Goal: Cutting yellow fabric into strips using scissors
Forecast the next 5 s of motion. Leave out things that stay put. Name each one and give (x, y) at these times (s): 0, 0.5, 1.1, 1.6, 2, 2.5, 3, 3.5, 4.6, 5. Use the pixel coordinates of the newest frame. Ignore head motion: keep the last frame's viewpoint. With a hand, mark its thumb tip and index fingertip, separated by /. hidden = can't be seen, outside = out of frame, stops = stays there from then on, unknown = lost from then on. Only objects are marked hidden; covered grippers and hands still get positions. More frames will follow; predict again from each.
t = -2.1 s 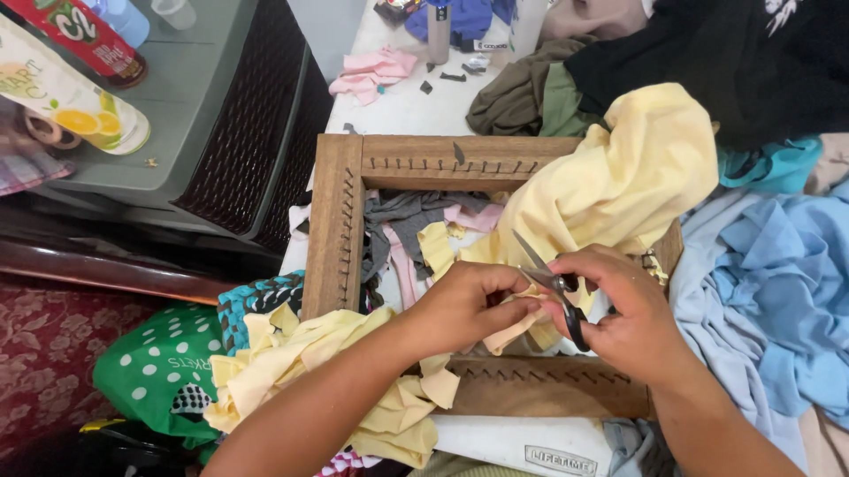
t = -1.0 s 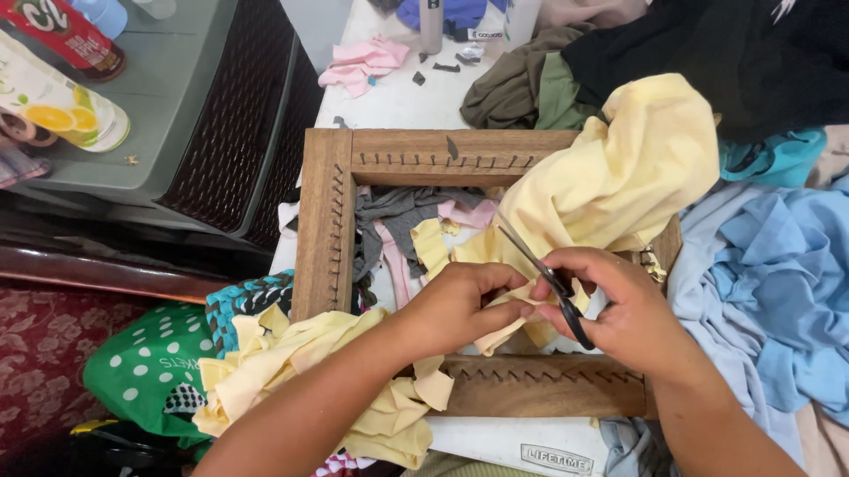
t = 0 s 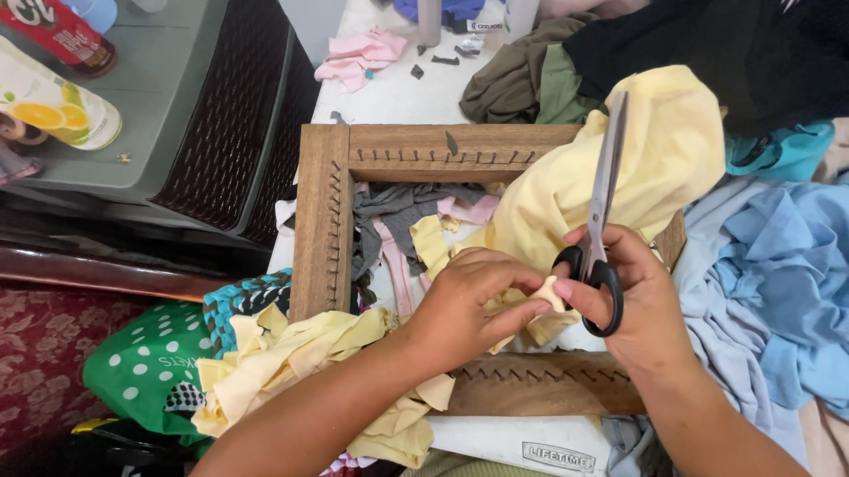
black-handled scissors: (596, 236) (601, 233) (592, 239) (603, 239) (563, 263) (601, 235) (596, 240) (611, 237) (611, 237) (602, 247)
yellow fabric strip: (547, 294) (527, 309) (529, 300) (509, 301) (519, 309) (532, 293) (529, 303) (524, 291) (528, 300) (529, 310)
left hand: (546, 306)/(540, 287) (540, 298)/(539, 291) (531, 290)/(523, 308) (540, 305)/(544, 302) (531, 326)/(525, 225) (541, 312)/(543, 257) (527, 282)/(532, 270) (538, 299)/(538, 273) (537, 289)/(544, 290) (541, 304)/(548, 302)
right hand: (555, 285)/(570, 243) (555, 289)/(575, 242) (549, 310)/(566, 253) (548, 294)/(570, 243) (515, 334)/(532, 267) (552, 286)/(571, 235) (551, 297)/(572, 243) (551, 292)/(579, 246) (549, 288)/(577, 234) (541, 298)/(571, 248)

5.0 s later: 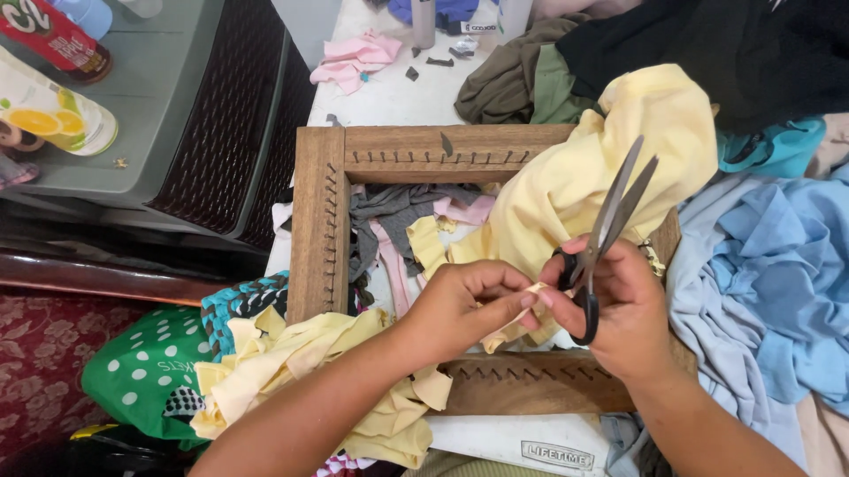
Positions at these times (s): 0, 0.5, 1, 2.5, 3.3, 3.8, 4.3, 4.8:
black-handled scissors: (594, 246) (618, 238) (605, 246) (508, 270) (510, 277) stops
yellow fabric strip: (523, 310) (533, 302) (528, 308) (477, 274) (476, 277) (476, 280) (480, 286) (483, 287)
left hand: (534, 304)/(542, 302) (542, 317)/(550, 283) (536, 304)/(538, 284) (471, 241)/(466, 240) (466, 240)/(463, 232) (468, 243)/(463, 240) (477, 250)/(475, 245) (485, 257)/(477, 249)
right hand: (535, 298)/(564, 248) (554, 281)/(590, 238) (545, 288)/(578, 244) (492, 330)/(510, 268) (496, 339)/(516, 277) (493, 338)/(516, 280) (496, 342)/(517, 283) (500, 344)/(523, 278)

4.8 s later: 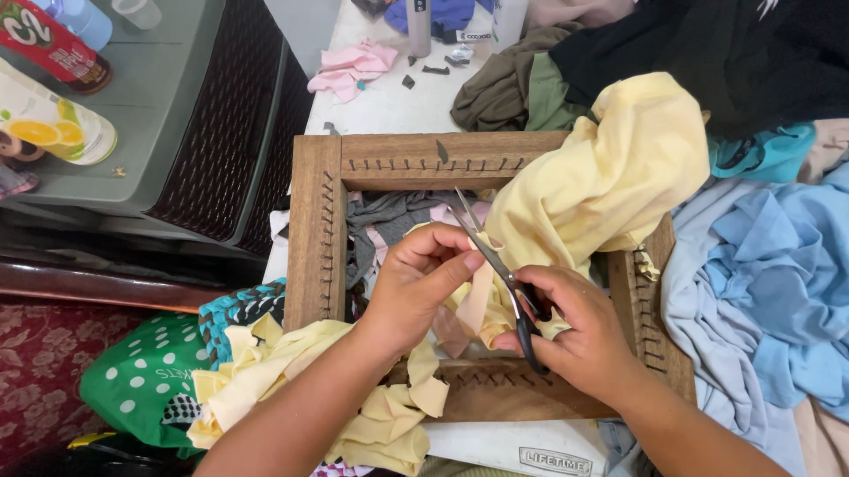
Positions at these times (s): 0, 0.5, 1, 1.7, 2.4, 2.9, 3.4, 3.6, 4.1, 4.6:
black-handled scissors: (508, 280) (521, 270) (502, 277) (501, 276) (501, 278) (537, 254) (516, 268) stops
yellow fabric strip: (476, 288) (479, 282) (467, 279) (474, 280) (469, 280) (472, 286) (534, 335) (543, 342) (575, 296) (575, 264)
yellow fabric strip: hidden hidden hidden hidden hidden hidden hidden hidden (415, 361) (522, 317)
left hand: (478, 258)/(471, 250) (480, 259)/(476, 251) (463, 238)/(458, 231) (466, 251)/(461, 245) (456, 244)/(453, 237) (479, 261)/(477, 251) (538, 327)/(542, 320) (538, 335)/(546, 317) (424, 339)/(417, 329) (502, 279)/(550, 279)
right hand: (494, 344)/(516, 278) (509, 332)/(526, 273) (489, 339)/(504, 274) (485, 336)/(507, 282) (488, 338)/(510, 283) (553, 297)/(553, 240) (539, 369)/(515, 313) (534, 345)/(514, 352) (576, 270)/(546, 287) (572, 279)/(562, 310)

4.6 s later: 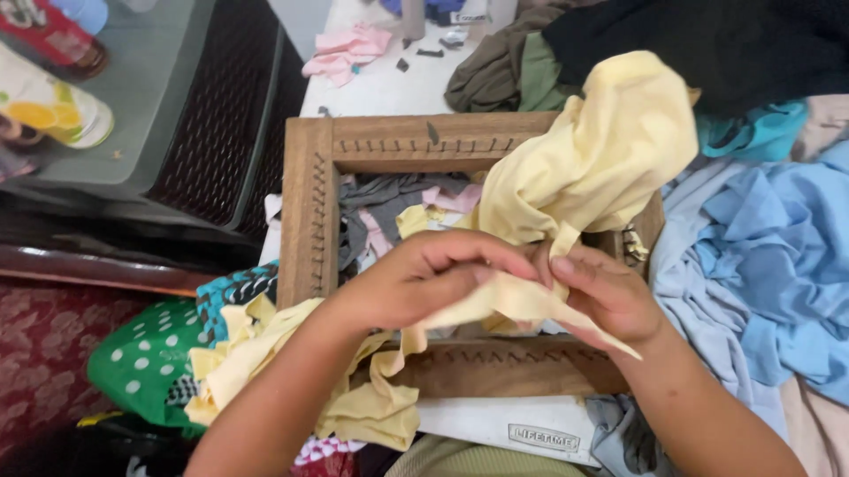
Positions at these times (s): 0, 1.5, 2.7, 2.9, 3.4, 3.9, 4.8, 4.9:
black-handled scissors: (508, 253) (508, 253) (508, 253) (527, 258) (520, 255) (585, 181) (626, 245) (636, 243)
yellow fabric strip: (562, 246) (554, 247) (555, 272) (489, 288) (489, 288) (489, 288) hidden hidden
yellow fabric strip: (511, 299) (499, 281) (477, 247) (466, 230) (477, 243) (478, 246) (512, 281) (500, 298)
left hand: (492, 263)/(539, 263) (499, 263)/(498, 252) (479, 245)/(479, 240) (469, 232)/(469, 217) (482, 241)/(481, 235) (479, 248)/(485, 243) (516, 289)/(519, 285) (518, 296)/(525, 289)
right hand: (564, 263)/(555, 295) (549, 273)/(538, 252) (524, 266)/(515, 244) (583, 263)/(556, 242) (551, 293)/(528, 248) (588, 237)/(631, 168) (529, 285)/(556, 240) (533, 280)/(561, 239)

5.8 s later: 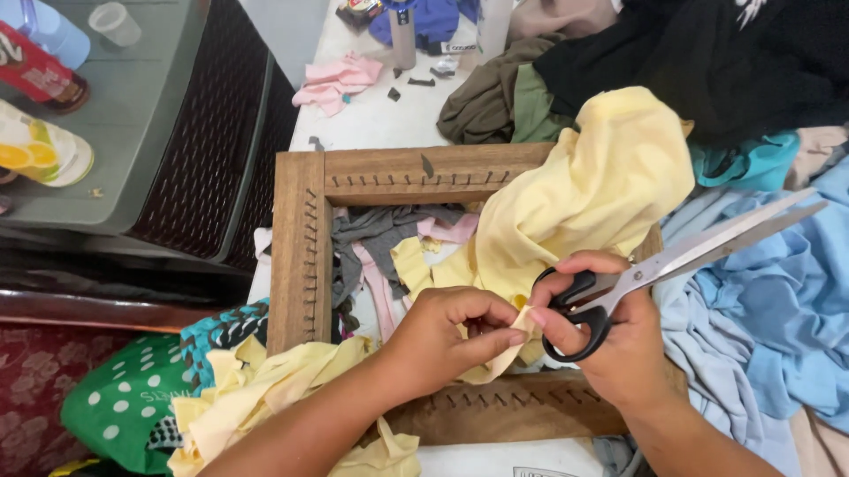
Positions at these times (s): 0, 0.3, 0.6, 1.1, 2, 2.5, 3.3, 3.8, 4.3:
black-handled scissors: (635, 276) (547, 282) (573, 273) (631, 275) (624, 274) (614, 313) (594, 320) (607, 290) (535, 297)
yellow fabric strip: (507, 344) (476, 309) (491, 323) (508, 345) (509, 336) (506, 343) (503, 349) (510, 349) (468, 304)
left hand: (521, 338)/(519, 330) (481, 286)/(482, 271) (495, 305)/(498, 276) (521, 339)/(527, 314) (515, 327)/(530, 295) (517, 331)/(516, 307) (511, 320)/(509, 315) (521, 332)/(515, 317) (453, 257)/(443, 263)
right hand: (534, 315)/(562, 270) (506, 340)/(507, 279) (517, 339)/(523, 279) (541, 310)/(568, 277) (536, 318)/(555, 270) (533, 317)/(549, 296) (525, 316)/(539, 296) (530, 313)/(546, 283) (505, 348)/(504, 288)

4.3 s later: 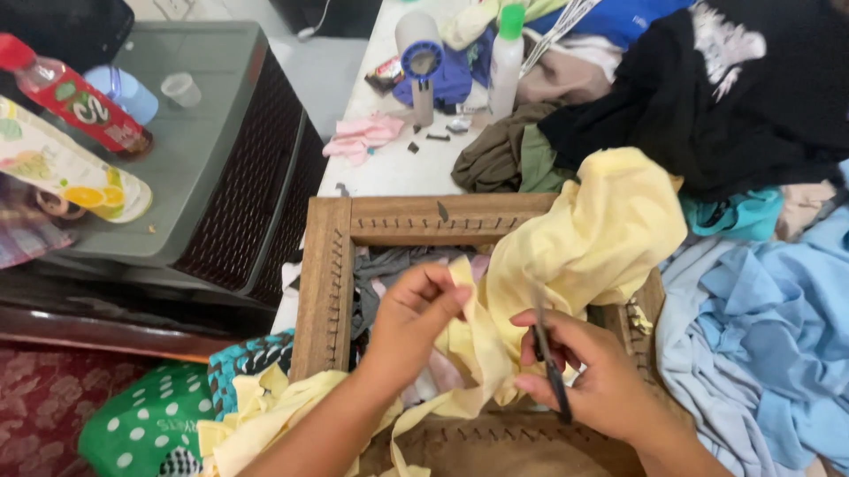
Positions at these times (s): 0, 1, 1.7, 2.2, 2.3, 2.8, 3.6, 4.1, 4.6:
black-handled scissors: (543, 334) (508, 324) (515, 335) stops
yellow fabric strip: (480, 338) (486, 350) (490, 353) (486, 353) (486, 353) (487, 354) stops
left hand: (467, 294)/(458, 300) (473, 303)/(472, 291) (481, 309)/(476, 297) (472, 306)/(460, 293) (472, 307)/(460, 293) (472, 309)/(458, 301) (462, 307)/(458, 294) (467, 308)/(460, 306) (470, 310)/(462, 307)
right hand: (514, 381)/(513, 324) (497, 381)/(512, 323) (512, 396)/(504, 341) (502, 399)/(504, 338) stops

